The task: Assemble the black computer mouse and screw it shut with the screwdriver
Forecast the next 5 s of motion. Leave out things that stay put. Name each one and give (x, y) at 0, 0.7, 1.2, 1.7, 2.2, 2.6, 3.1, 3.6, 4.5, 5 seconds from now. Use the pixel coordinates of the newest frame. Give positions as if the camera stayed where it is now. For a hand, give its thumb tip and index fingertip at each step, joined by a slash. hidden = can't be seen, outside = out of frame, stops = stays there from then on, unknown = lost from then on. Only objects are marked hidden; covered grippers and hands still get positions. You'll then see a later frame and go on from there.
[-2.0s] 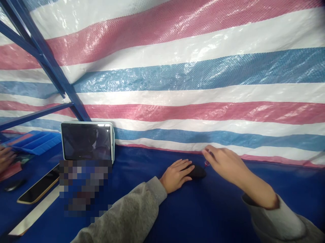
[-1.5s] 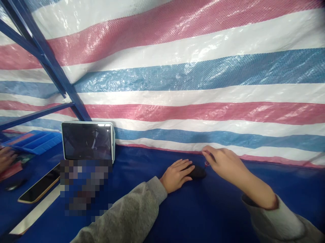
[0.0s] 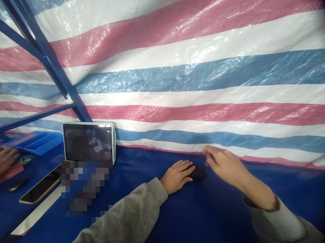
right hand: (208, 154)/(205, 157) (208, 152)/(204, 154) (204, 152)/(204, 155) (203, 153)/(205, 156) (208, 153)/(198, 152) (205, 153)/(201, 157) (203, 154)/(203, 149) (205, 153)/(198, 149) (207, 154)/(204, 151) (205, 153)/(204, 151)

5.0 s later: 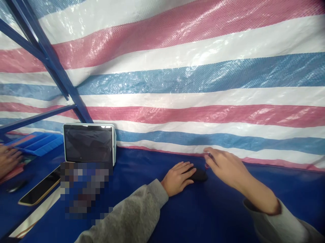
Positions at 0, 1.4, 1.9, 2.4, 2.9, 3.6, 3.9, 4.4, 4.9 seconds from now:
black computer mouse: (197, 175) (195, 174) (188, 172) (187, 175) stops
small screwdriver with clear and red handle: (208, 164) (205, 164) (197, 190) (187, 198) stops
left hand: (194, 183)/(197, 170) (193, 184)/(197, 169) (187, 173)/(189, 165) (183, 167)/(186, 163) (181, 173)/(184, 170) (180, 172)/(183, 174) stops
right hand: (206, 154)/(204, 152) (203, 155)/(201, 153) (207, 186)/(201, 188) (194, 183)/(196, 184) (194, 179)/(193, 172) stops

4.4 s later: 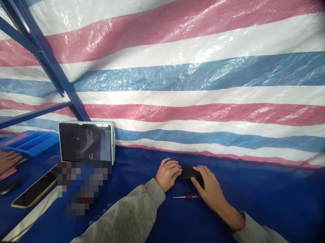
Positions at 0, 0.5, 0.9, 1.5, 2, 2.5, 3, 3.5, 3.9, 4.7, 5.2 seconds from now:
small screwdriver with clear and red handle: (188, 196) (188, 196) (188, 196) (188, 196) (188, 196) (188, 196) (188, 196) (188, 196) (188, 196) (205, 160) (202, 162)
left hand: (182, 171)/(184, 173) (181, 171)/(183, 172) (181, 171)/(183, 170) (182, 171)/(184, 173) (182, 172)/(183, 172) (180, 170)/(183, 172) (182, 172)/(184, 172) (185, 174)/(185, 165) (187, 178)/(189, 166) (188, 175)/(191, 166) (189, 177)/(192, 167)
right hand: (193, 177)/(193, 169) (193, 177)/(193, 169) (194, 177)/(193, 170) (194, 177)/(193, 170) (193, 177)/(193, 169) (194, 177)/(193, 170) (194, 177)/(193, 169) (197, 179)/(195, 163) (197, 171)/(195, 167) (209, 154)/(210, 159) (203, 156)/(205, 164)

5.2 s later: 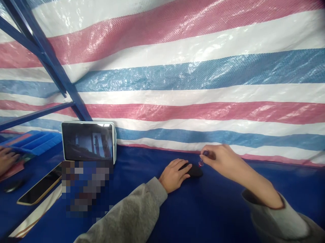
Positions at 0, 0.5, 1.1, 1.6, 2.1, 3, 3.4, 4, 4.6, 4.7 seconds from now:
right hand: (203, 155)/(205, 162) (204, 155)/(206, 163) (206, 155)/(207, 162) (207, 154)/(207, 161) (207, 155)/(207, 161) (208, 155)/(197, 154) (207, 155)/(195, 150) stops

